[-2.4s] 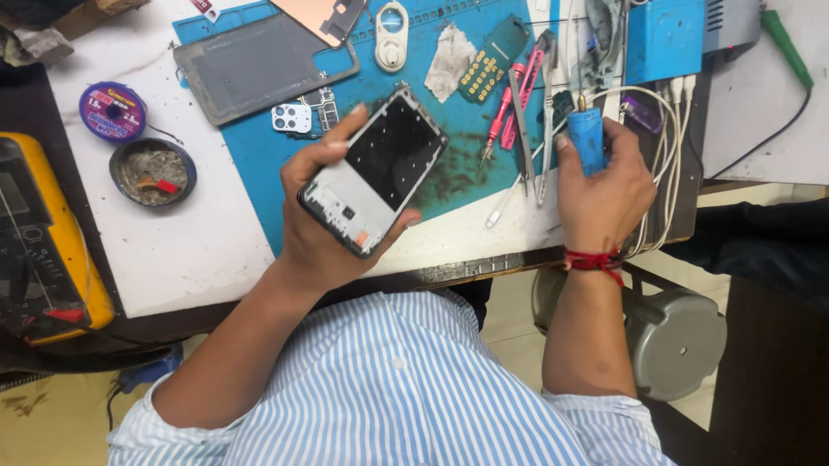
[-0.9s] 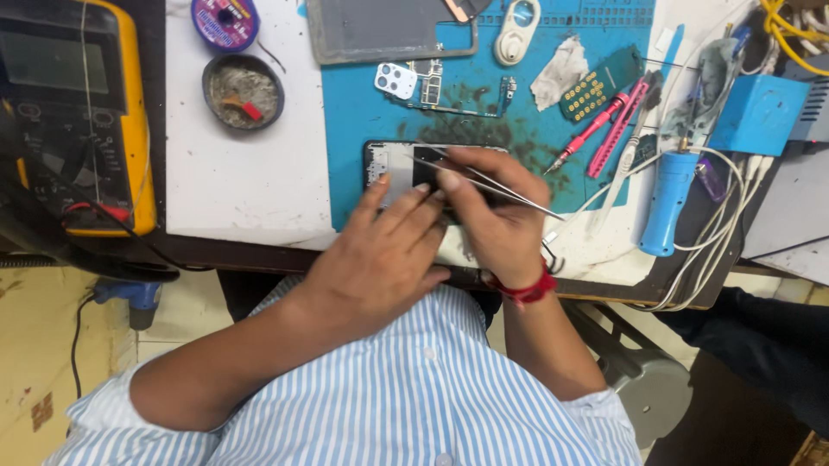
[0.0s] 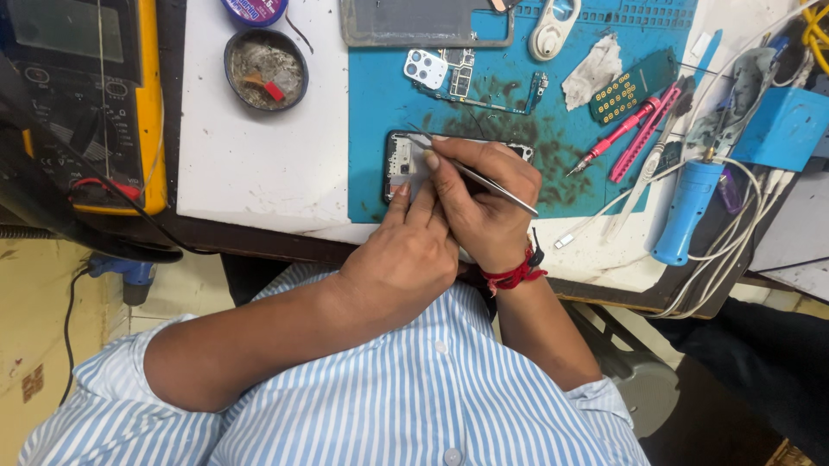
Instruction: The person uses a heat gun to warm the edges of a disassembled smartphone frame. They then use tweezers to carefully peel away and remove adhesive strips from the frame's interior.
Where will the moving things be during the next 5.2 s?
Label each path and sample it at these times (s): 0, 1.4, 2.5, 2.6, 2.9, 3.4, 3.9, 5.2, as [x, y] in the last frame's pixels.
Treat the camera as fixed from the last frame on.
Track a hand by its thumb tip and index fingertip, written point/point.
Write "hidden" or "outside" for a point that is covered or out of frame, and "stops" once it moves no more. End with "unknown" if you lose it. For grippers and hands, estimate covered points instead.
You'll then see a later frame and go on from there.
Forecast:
disassembled smartphone frame: [447, 166] hidden [491, 189] [493, 188] [486, 184] [485, 175] [482, 174] [477, 175]
metal tweezers: [482, 180] [605, 218] [657, 304] [621, 246] [591, 228] [571, 214] [569, 213] [582, 221]
right hand: [435, 155]/[440, 138] [575, 179]/[587, 172] [615, 263]/[618, 253] [605, 226]/[620, 210] [566, 196]/[582, 178] [553, 178]/[565, 171] [550, 178]/[563, 172] [567, 179]/[576, 176]

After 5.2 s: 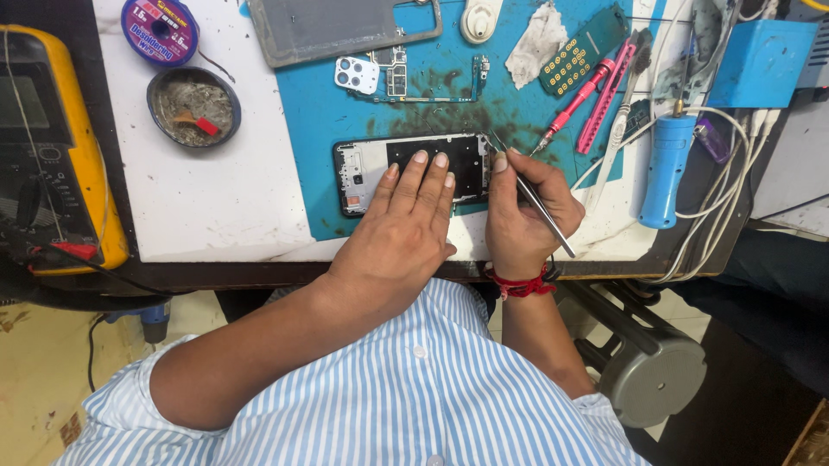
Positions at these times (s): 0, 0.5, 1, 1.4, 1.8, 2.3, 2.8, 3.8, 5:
metal tweezers: [534, 198] [536, 211] [528, 215] [504, 217] [499, 218] [514, 204] [494, 213] [514, 201] [537, 194]
left hand: [452, 248]/[447, 178] [450, 242]/[444, 173] [450, 224]/[444, 167] [453, 230]/[447, 167] [451, 231]/[445, 168] [447, 230]/[444, 168] [455, 229]/[448, 167] [451, 231]/[444, 167] [450, 235]/[446, 173]
right hand: [505, 159]/[514, 154] [515, 168]/[524, 166] [503, 180]/[519, 156] [491, 178]/[496, 158] [487, 176]/[492, 155] [483, 162]/[489, 140] [471, 166]/[473, 145] [490, 159]/[495, 139] [517, 157]/[527, 136]

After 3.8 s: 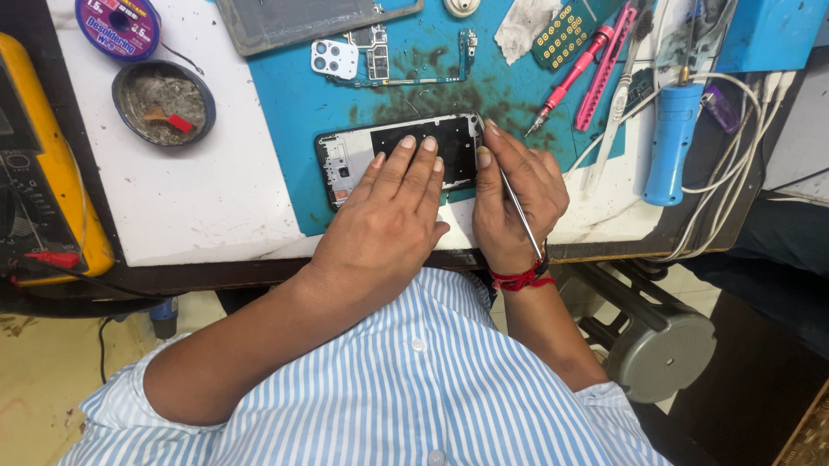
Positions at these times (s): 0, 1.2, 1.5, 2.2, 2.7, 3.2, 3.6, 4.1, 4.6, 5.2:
metal tweezers: [512, 194] [537, 185] [504, 217] [503, 227] [499, 205] [529, 185] [505, 175] [564, 182] [554, 210] [544, 229]
left hand: [445, 228]/[435, 160] [445, 233]/[437, 167] [437, 217]/[428, 153] [450, 250]/[443, 177] [445, 238]/[439, 173] [451, 238]/[445, 172] [447, 242]/[440, 176] stops
right hand: [484, 149]/[488, 127] [513, 146]/[523, 122] [461, 192]/[471, 169] [483, 180]/[487, 161] [473, 154]/[477, 133] [488, 140]/[495, 124] [463, 140]/[466, 125] [509, 147]/[512, 137] [503, 174]/[508, 162] [501, 190]/[505, 180]

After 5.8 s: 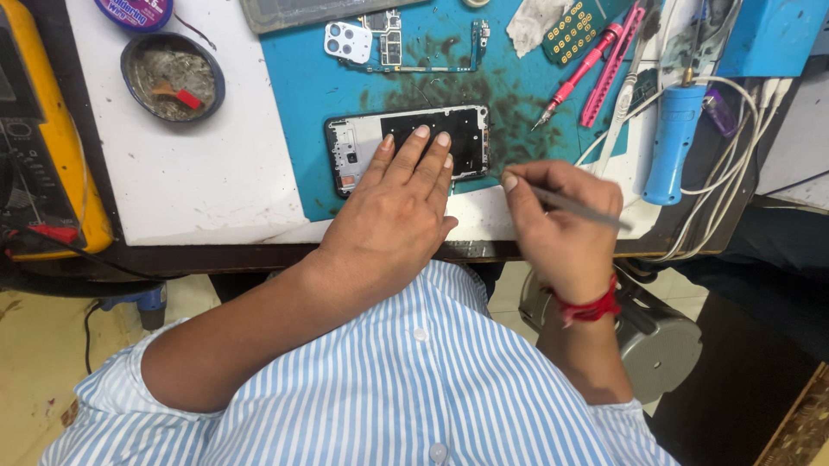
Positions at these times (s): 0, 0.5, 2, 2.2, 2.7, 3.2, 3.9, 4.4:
disassembled smartphone frame: [407, 149] [408, 144] [440, 177] [511, 151] [571, 167] [392, 149] [398, 164] [383, 167]
metal tweezers: [566, 203] [524, 175] [616, 229] [616, 218] [628, 234] [578, 210] [600, 124] [676, 149]
left hand: [452, 223]/[445, 160] [438, 231]/[450, 140] [414, 226]/[386, 135] [509, 209]/[462, 57] [558, 229]/[640, 97] [411, 225]/[306, 63] [409, 231]/[332, 122] [381, 229]/[325, 132]
right hand: [513, 178]/[516, 171] [465, 178]/[460, 171] [610, 200]/[601, 190] [614, 198]/[601, 185] [626, 217]/[610, 205] [529, 216]/[574, 176] [518, 114]/[590, 72] [666, 129]/[683, 100]

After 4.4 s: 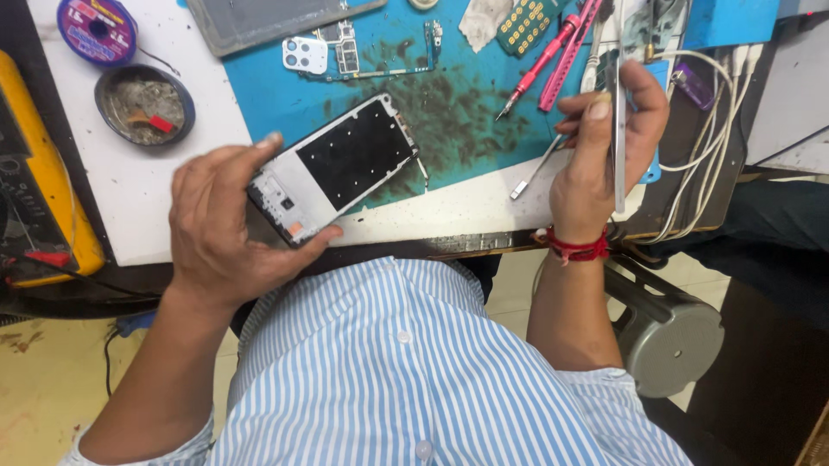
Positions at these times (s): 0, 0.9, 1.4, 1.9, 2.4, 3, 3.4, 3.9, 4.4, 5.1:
disassembled smartphone frame: [333, 168] [344, 148] [350, 148] [351, 148] [350, 146] [349, 145] stops
metal tweezers: [619, 123] [475, 193] [454, 209] [450, 207] [442, 200] [441, 195] [452, 183] [448, 178] [442, 176] [433, 171]
left hand: [339, 229]/[270, 140] [382, 211]/[353, 189] [380, 185]/[349, 112] [381, 185]/[351, 113] [380, 184]/[352, 112] [377, 182]/[349, 109] [380, 184]/[349, 111] [379, 181]/[349, 108] stops
right hand: [604, 104]/[621, 74] [450, 173]/[463, 138] [436, 182]/[434, 157] [433, 179]/[431, 153] [428, 171]/[426, 144] [421, 163]/[421, 133] [424, 159]/[426, 129] [424, 154]/[425, 123] [417, 147]/[418, 115] [413, 140]/[409, 110]

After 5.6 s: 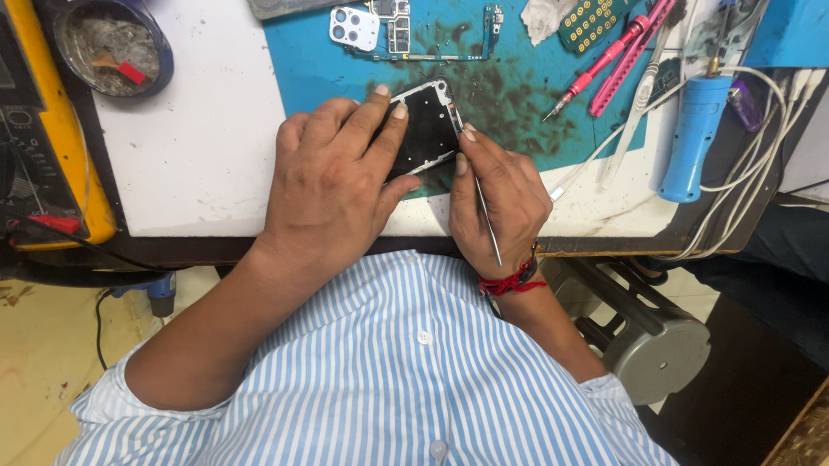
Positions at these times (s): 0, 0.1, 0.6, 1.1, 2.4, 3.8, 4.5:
disassembled smartphone frame: [391, 142] [391, 142] [389, 142] [388, 144] [390, 147] [375, 149] [449, 154]
metal tweezers: [481, 194] [483, 193] [474, 176] [485, 160] [409, 205] [558, 224] [581, 206]
left hand: [419, 186]/[397, 110] [419, 184]/[396, 108] [416, 185]/[397, 108] [413, 188]/[396, 109] [392, 181]/[353, 61] [376, 268]/[337, 242] [425, 186]/[422, 166]
right hand: [464, 157]/[465, 133] [463, 157]/[466, 130] [457, 146]/[458, 115] [455, 127]/[455, 101] [394, 173]/[388, 135] [527, 201]/[516, 182] [573, 191]/[570, 168]

